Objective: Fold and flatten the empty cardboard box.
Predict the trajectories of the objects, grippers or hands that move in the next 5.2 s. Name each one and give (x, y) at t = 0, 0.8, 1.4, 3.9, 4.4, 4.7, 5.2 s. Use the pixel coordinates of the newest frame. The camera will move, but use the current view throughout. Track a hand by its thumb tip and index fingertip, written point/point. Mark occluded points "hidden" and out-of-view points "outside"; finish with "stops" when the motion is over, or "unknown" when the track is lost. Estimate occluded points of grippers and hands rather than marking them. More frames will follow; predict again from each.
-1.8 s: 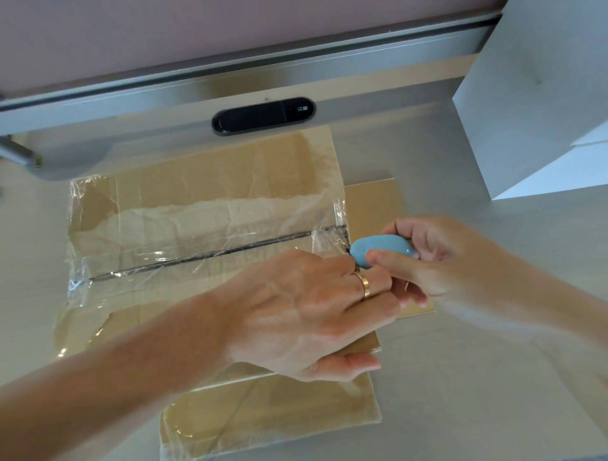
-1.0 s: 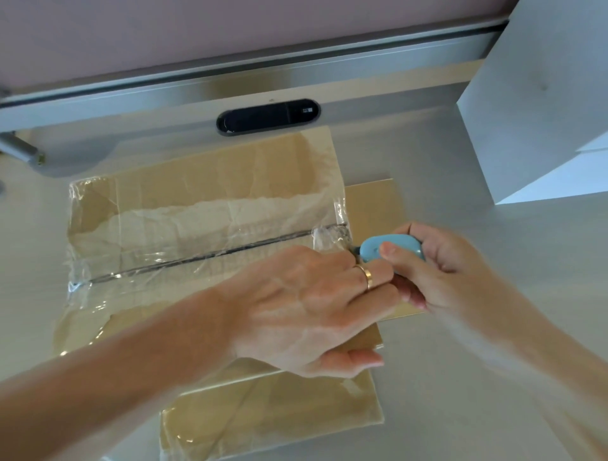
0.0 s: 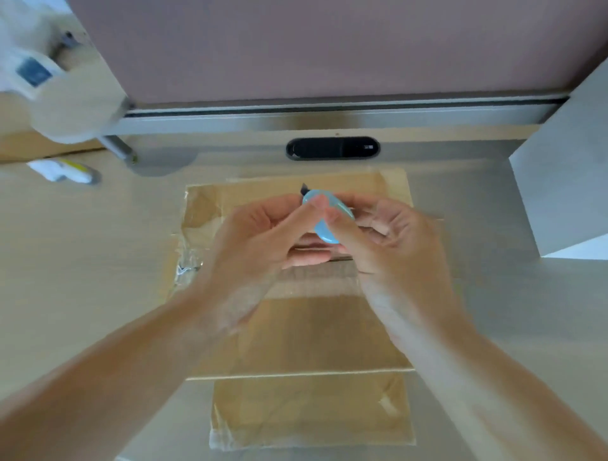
brown cardboard box: (304, 290) (268, 286) (246, 286) (289, 284) (293, 279) (291, 278) (283, 276)
small light-blue box cutter: (326, 215) (145, 273) (163, 256) (153, 277) (145, 275) (151, 275) (157, 272)
left hand: (326, 197)/(346, 216) (152, 261)/(161, 269) (169, 249)/(181, 251) (170, 279)/(167, 265) (164, 274)/(159, 262) (167, 277)/(166, 263) (180, 271)/(168, 257)
right hand: (326, 206)/(324, 200) (162, 227)/(183, 236) (134, 204)/(182, 220) (180, 363)/(176, 351) (185, 366)/(181, 356) (179, 374)/(168, 364) (164, 364)/(175, 340)

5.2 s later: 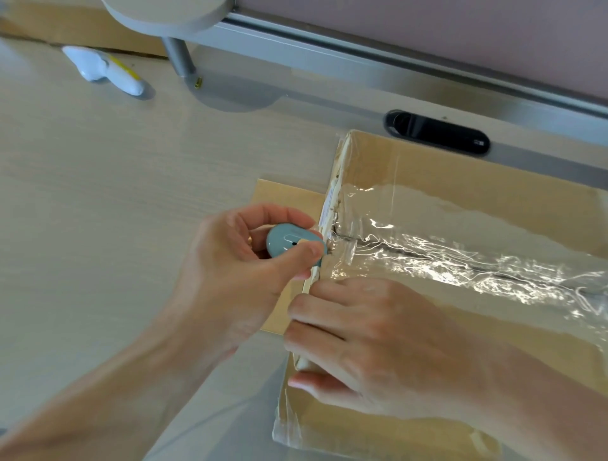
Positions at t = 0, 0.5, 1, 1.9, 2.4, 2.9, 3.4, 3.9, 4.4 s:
brown cardboard box: (454, 287) (457, 290) (454, 290) (452, 281) (453, 285) (470, 296) (480, 303) (497, 308) (489, 308)
small light-blue box cutter: (295, 243) (292, 237) (291, 229) (292, 213) (285, 262) (305, 276) (301, 287) (293, 276) (293, 297)
left hand: (327, 250)/(315, 228) (316, 237)/(308, 220) (316, 232)/(310, 221) (318, 216)/(313, 203) (299, 233)/(315, 233) (322, 236)/(330, 234) (397, 293)/(320, 267) (346, 277)/(331, 267) (377, 323)/(326, 272)
right hand: (291, 367)/(304, 338) (292, 358)/(300, 329) (290, 365)/(302, 338) (295, 358)/(307, 332) (291, 368)/(304, 329) (413, 225)/(404, 196) (408, 243)/(392, 206) (394, 238)/(373, 194) (357, 241)/(350, 233)

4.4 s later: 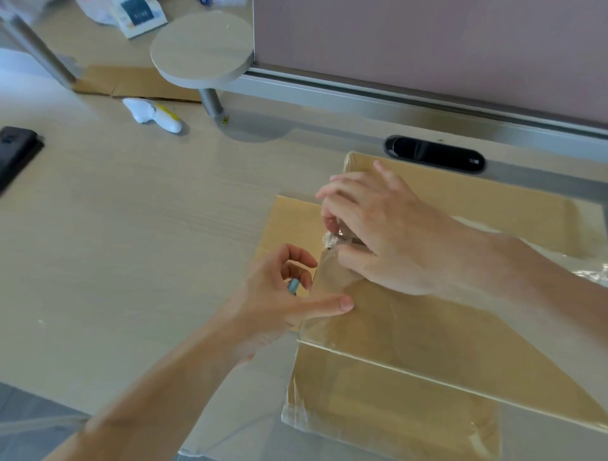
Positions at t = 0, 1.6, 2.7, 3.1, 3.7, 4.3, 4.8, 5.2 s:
brown cardboard box: (454, 295) (451, 296) (442, 290) (437, 292) (439, 298) (444, 300) (444, 302) (444, 305)
small light-blue box cutter: (293, 286) (299, 288) (300, 278) (283, 270) (296, 266) (296, 254) (308, 245) (315, 255)
left hand: (358, 305)/(321, 269) (352, 294)/(319, 260) (361, 289)/(312, 251) (322, 291)/(302, 249) (308, 272)/(305, 238) (323, 246)/(300, 258) (323, 244)/(322, 263) (327, 252)/(321, 266)
right hand: (343, 240)/(339, 235) (342, 239)/(328, 207) (336, 248)/(338, 256) (331, 267)/(339, 234) (320, 276)/(351, 252) (356, 265)/(340, 232) (348, 237)/(322, 213) (351, 240)/(325, 214)

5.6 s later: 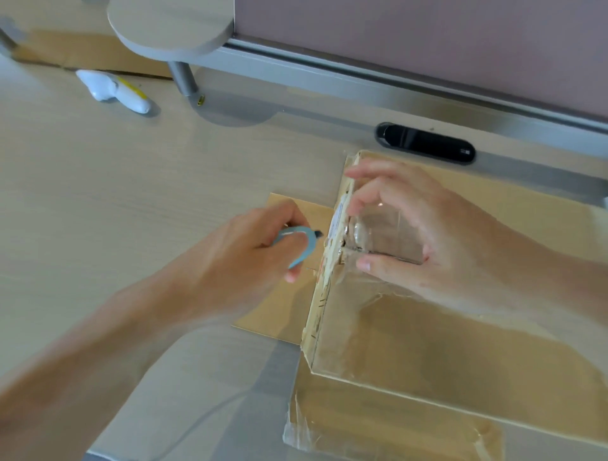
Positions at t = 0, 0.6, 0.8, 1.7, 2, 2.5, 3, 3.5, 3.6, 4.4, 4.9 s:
brown cardboard box: (456, 309) (476, 300) (476, 300) (484, 295) (481, 295) (497, 306) (483, 307) outside outside (527, 310) (545, 326)
small light-blue box cutter: (296, 244) outside outside outside outside (483, 272) (359, 242) (511, 217) outside outside outside
left hand: (303, 237)/(306, 250) outside outside outside outside/(607, 300) (491, 267)/(498, 272) (358, 245)/(378, 243) (516, 228)/(537, 205) outside outside/(549, 299) outside/(596, 311)
right hand: (359, 262)/(340, 197) outside (599, 331)/outside (597, 327)/outside (594, 326)/outside outside (593, 322)/(601, 319) outside outside outside outside

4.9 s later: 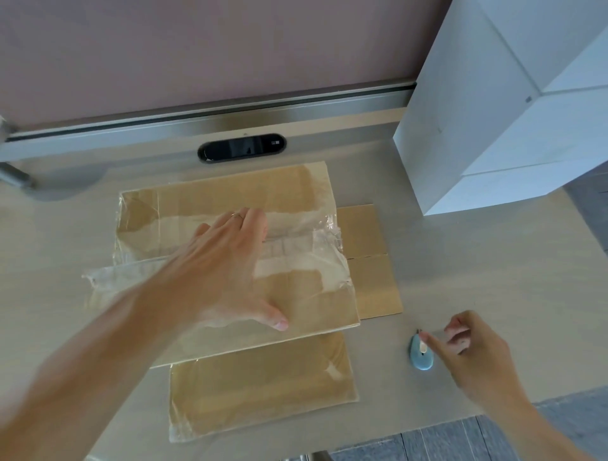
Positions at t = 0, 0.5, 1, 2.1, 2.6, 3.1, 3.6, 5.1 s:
brown cardboard box: (231, 271) (228, 300) (217, 290) (214, 249) (223, 250) (211, 243) (215, 243) (185, 241)
left hand: (296, 337)/(265, 247) (205, 307)/(211, 311) (186, 256)/(136, 166) (116, 238)/(109, 180) (111, 224)/(117, 184) (103, 218)/(117, 189) (80, 230)/(87, 168) (28, 354)/(72, 280)
right hand: (421, 336)/(447, 336) (283, 287)/(280, 283) (260, 234)/(263, 174) (273, 264)/(255, 169) (251, 316)/(226, 288) (259, 258)/(286, 264) (357, 213)/(342, 159) (318, 274)/(358, 234)

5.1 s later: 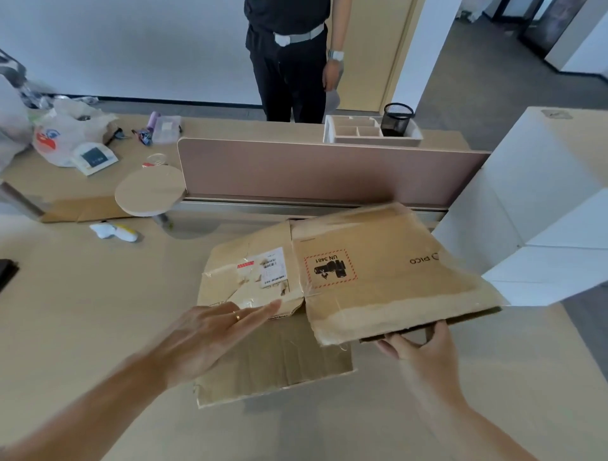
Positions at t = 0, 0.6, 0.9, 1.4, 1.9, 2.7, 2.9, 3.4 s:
brown cardboard box: (318, 290) (312, 327) (307, 323) (308, 326) (308, 327) (308, 313) (308, 314) (309, 319)
left hand: (225, 336)/(271, 299) (235, 366)/(276, 353) (223, 414)/(260, 376) (251, 318)/(241, 297) (244, 283)/(221, 286) (294, 314)/(292, 287) (296, 318)/(293, 293) (319, 273)/(308, 246)
right hand: (389, 324)/(412, 305) (359, 388)/(385, 370) (374, 390)/(387, 383) (366, 313)/(377, 297) (380, 290)/(392, 293) (330, 308)/(339, 276) (326, 317)/(333, 285) (314, 337)/(328, 308)

